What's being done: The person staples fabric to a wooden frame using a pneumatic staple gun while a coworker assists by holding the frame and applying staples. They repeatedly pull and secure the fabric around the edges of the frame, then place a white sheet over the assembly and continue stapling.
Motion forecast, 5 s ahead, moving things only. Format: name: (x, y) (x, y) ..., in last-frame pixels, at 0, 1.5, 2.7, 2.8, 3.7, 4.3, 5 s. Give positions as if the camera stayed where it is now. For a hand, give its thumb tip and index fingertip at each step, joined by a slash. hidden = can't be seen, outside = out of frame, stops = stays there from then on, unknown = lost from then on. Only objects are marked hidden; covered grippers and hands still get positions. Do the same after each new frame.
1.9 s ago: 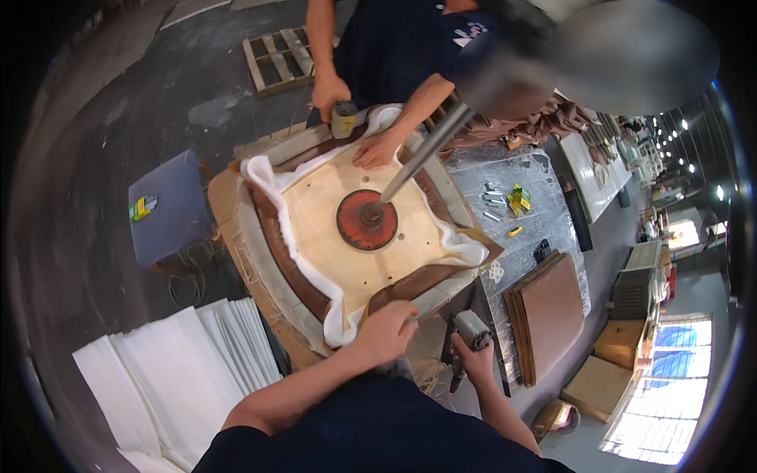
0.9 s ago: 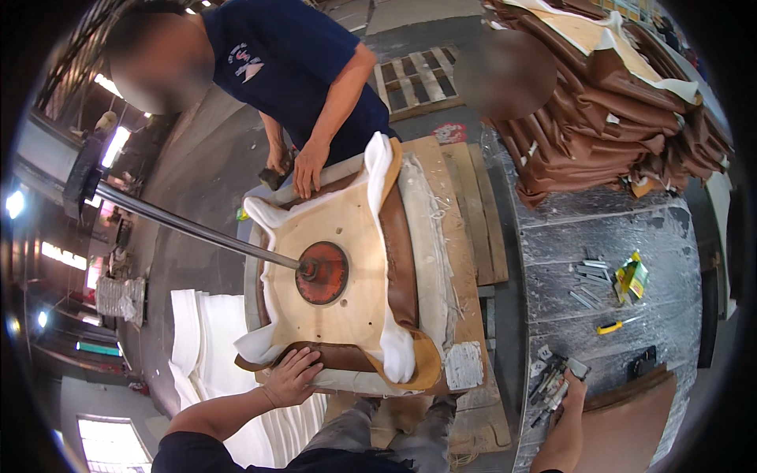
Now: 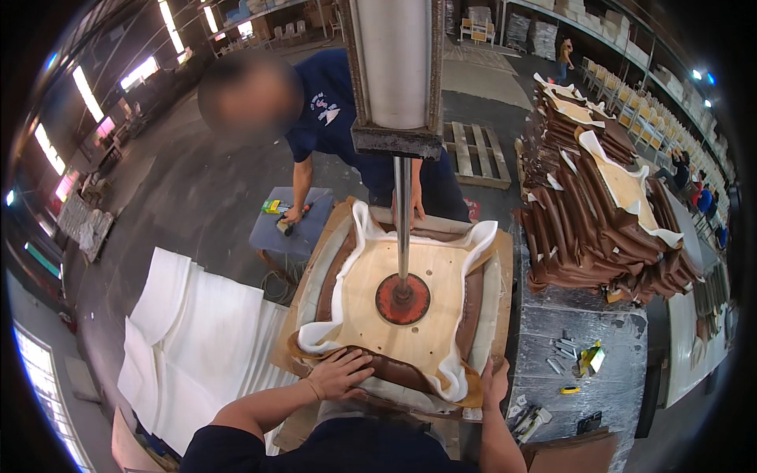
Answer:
brown leather upholstered seat: (400, 305) (636, 196) stops
brown leather sheet with tan backing: (576, 456) outside outside outside outside outside (571, 468)
square padded seat mold: (400, 313) (427, 316) (426, 303) (397, 316) (398, 310) (394, 320) (384, 317)
left hand: (366, 394)/(374, 369) (386, 407)/(406, 393) (466, 383)/(462, 360) (459, 389)/(449, 366) (479, 391)/(472, 358) (475, 400)/(485, 386) (473, 399)/(484, 378)
right hand: (488, 360)/(504, 357) (535, 470)/(535, 470) (580, 463)/(576, 464) (579, 458)/(574, 459) unknown

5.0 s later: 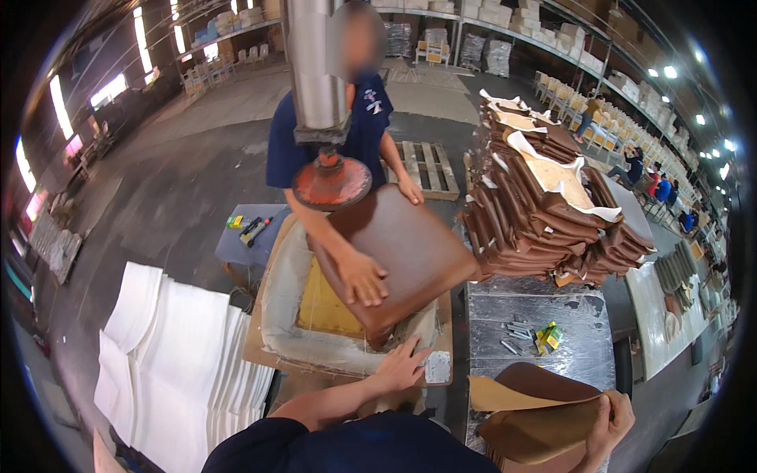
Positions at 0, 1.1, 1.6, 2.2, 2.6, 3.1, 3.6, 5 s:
brown leather sheet with tan backing: (538, 420) (529, 414) (512, 386) (464, 391) (405, 367) (368, 362) (351, 308) (351, 296)
square padded seat mold: (337, 302) (352, 291) (349, 292) (349, 289) (349, 289) (349, 289) (349, 289) hidden
left hand: (426, 367)/(432, 346) (393, 383)/(405, 358) (357, 390)/(366, 366) (395, 397)/(413, 366) (299, 382)/(301, 374) (241, 383)/(240, 380) (244, 256)/(249, 255) (270, 352)/(271, 348)
right hand: (607, 396)/(606, 396) (584, 395)/(588, 391) (559, 383)/(566, 377) (513, 369)/(516, 361) (494, 351)/(497, 339) (510, 266)/(509, 257) (420, 230)/(421, 224) (457, 324)/(460, 328)

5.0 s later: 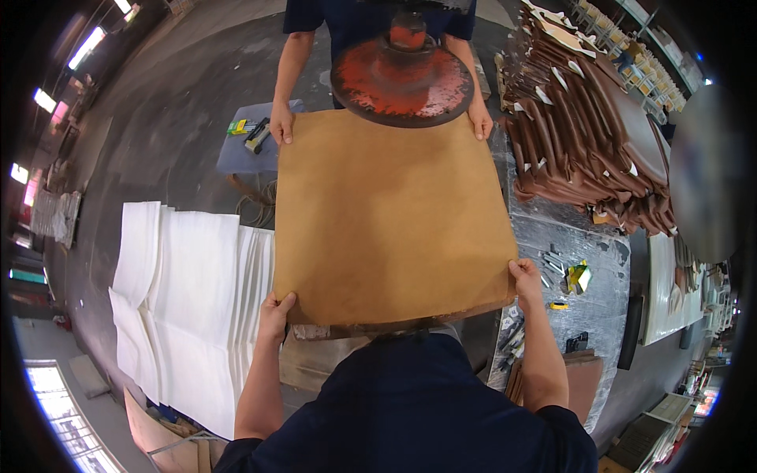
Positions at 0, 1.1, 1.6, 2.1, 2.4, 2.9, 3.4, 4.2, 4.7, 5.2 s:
brown leather sheet with tan backing: (393, 219) (357, 220) (316, 171) stops
plywood seat board with white foam: (137, 248) (137, 248) (137, 248) (137, 255) (133, 256) (149, 276) (150, 271) (108, 270) (120, 289) (104, 259)
left hand: (294, 291)/(295, 284) (303, 292)/(301, 292) (195, 322)/(184, 319) (146, 297)/(143, 290) (146, 298)/(146, 296) (171, 326)/(165, 308) (169, 318)/(165, 298) (90, 283)/(87, 284) (96, 295)/(93, 293) (56, 354)/(55, 343)
right hand: (508, 258)/(511, 262) (384, 269)/(381, 258) (321, 306)/(325, 295) (329, 313)/(344, 302) (337, 313)/(355, 302) (348, 306)/(358, 300) (344, 307)/(357, 298) (316, 309)/(324, 301) (281, 334)/(278, 325) (216, 359)/(213, 351)

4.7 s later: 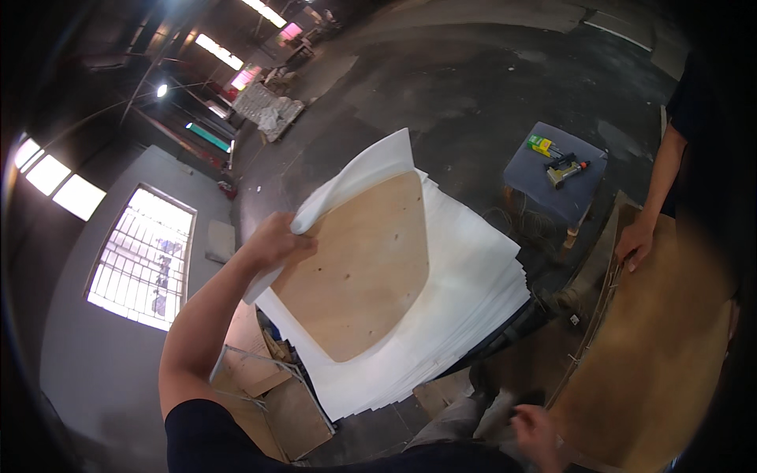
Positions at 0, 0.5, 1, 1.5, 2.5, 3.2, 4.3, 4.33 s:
plywood seat board with white foam: (355, 263) (370, 225) (399, 261) (473, 228) (679, 339) (684, 365) (687, 367) (690, 367)
left hand: (310, 246)/(303, 238) (196, 319)/(202, 288) (322, 317)/(323, 298) (380, 357)/(410, 320) (594, 357)/(608, 329) (580, 373)/(608, 359) (610, 390)/(617, 367) (617, 392)/(623, 368)
right hand: (515, 420)/(516, 409) (406, 382)/(406, 370) (426, 323)/(423, 302) (609, 365)/(587, 306) unknown

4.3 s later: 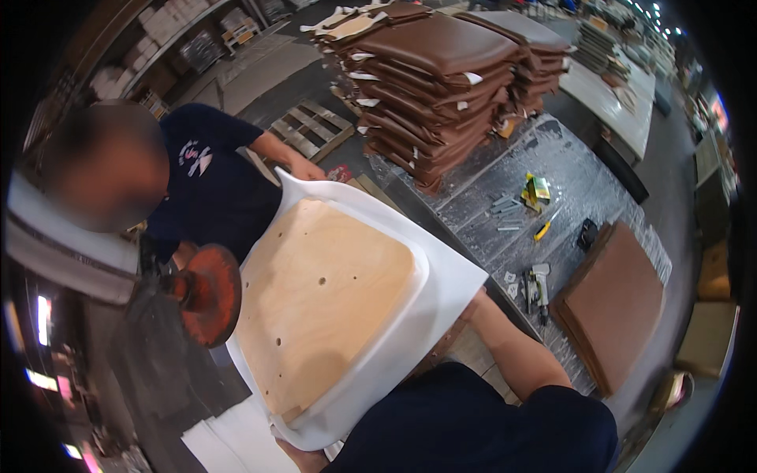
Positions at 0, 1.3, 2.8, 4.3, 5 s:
brown leather sheet with tan backing: hidden (286, 402) (283, 399) (456, 325) (443, 334)
left hand: (276, 413)/(279, 392) (321, 390)/(318, 389) (317, 395)/(308, 397) (292, 388)/(298, 389) (292, 391)/(297, 394)
right hand: (442, 268)/(428, 266) (423, 258)/(422, 243) (427, 232)/(431, 228) (420, 242)/(431, 242) (413, 245)/(422, 245)

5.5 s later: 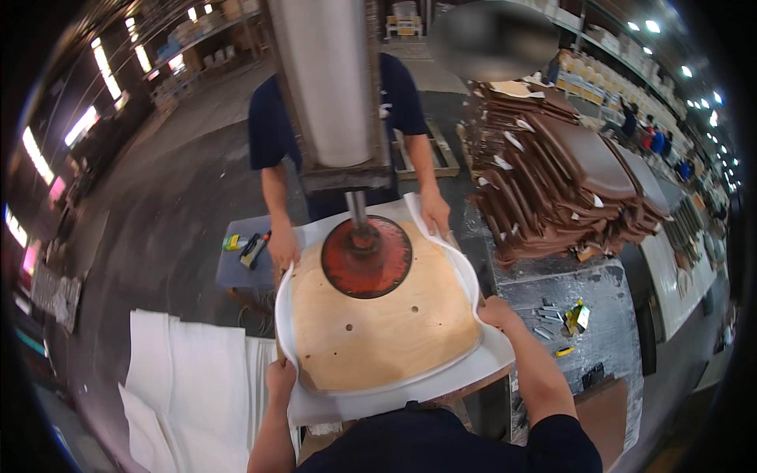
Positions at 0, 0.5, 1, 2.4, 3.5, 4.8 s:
brown leather sheet with tan backing: (479, 384) (291, 341) (493, 382) (457, 387) (414, 392) (409, 386)
left hand: (293, 353)/(292, 357) (301, 353)/(303, 362) (295, 350)/(295, 359) (298, 392)/(306, 395) (359, 345)/(353, 321) (351, 379)/(368, 388)
right hand: (481, 305)/(489, 309) (495, 304)/(495, 307) (484, 305)/(487, 314) (471, 325)/(479, 332) (415, 337)/(420, 313) (457, 358)/(443, 382)

